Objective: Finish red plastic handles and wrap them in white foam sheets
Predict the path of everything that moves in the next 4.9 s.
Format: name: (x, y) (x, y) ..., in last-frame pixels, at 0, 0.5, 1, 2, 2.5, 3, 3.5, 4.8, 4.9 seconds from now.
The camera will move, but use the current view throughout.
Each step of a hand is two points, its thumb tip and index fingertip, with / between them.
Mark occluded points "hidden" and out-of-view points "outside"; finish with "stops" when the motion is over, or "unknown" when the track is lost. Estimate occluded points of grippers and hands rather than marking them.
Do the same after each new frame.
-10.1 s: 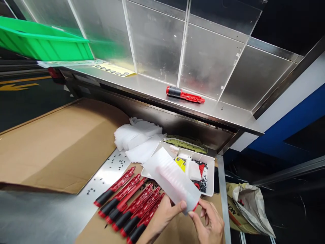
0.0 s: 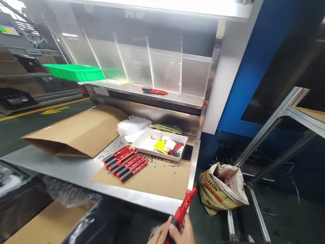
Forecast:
red handle with black grip: (181, 213) hidden hidden (140, 178) (172, 183) (170, 179) (171, 181) stops
white sponge block: (170, 145) (170, 145) (170, 145) (177, 163) (184, 177) (171, 180) (184, 174) (178, 174) (165, 180)
right hand: (169, 216)/(172, 207) (177, 153)/(181, 152) (174, 150)/(179, 149) (178, 161)/(175, 158) (180, 180)/(185, 174) (173, 183)/(176, 174) (174, 184)/(176, 174) (173, 180)/(175, 171) (170, 181)/(172, 171)

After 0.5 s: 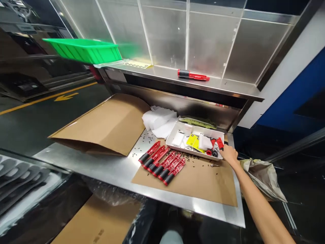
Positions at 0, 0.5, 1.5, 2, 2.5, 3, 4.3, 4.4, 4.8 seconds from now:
red handle with black grip: hidden hidden (186, 178) (217, 182) (217, 180) (218, 181) (212, 181) (213, 181) (215, 179)
white sponge block: (205, 142) (205, 142) (234, 167) (232, 177) (219, 180) (230, 173) (223, 173) (212, 180) (230, 172)
right hand: (219, 151)/(222, 149) (215, 147)/(219, 145) (239, 166)/(226, 159) (230, 182)/(232, 174) (221, 184)/(221, 173) (223, 185)/(221, 174) (220, 180)/(219, 170) (216, 181)/(216, 170) (225, 181)/(224, 170)

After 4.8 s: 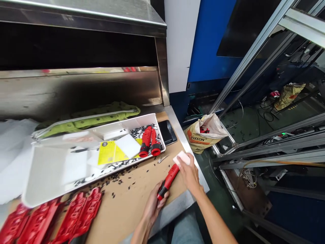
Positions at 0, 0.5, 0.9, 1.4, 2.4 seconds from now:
red handle with black grip: (170, 178) (170, 179) (172, 179) (172, 183) (166, 189)
white sponge block: (182, 160) (183, 166) (184, 163) (172, 182) (185, 169)
left hand: (161, 180)/(167, 185) (165, 179)/(169, 183) (171, 188)/(169, 183) (169, 191)/(168, 184) (161, 196)/(168, 183)
right hand: (181, 173)/(175, 163) (184, 171)/(178, 162) (182, 177)/(176, 167) (173, 183)/(168, 174) (187, 171)/(182, 161)

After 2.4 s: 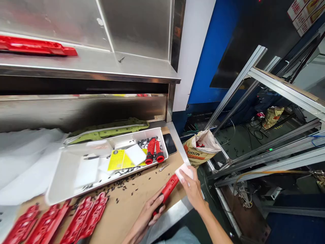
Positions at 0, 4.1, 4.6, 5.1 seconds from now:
orange air blow gun: hidden outside outside (276, 210)
right hand: (186, 174)/(182, 166) outside outside (290, 223)/(281, 204)

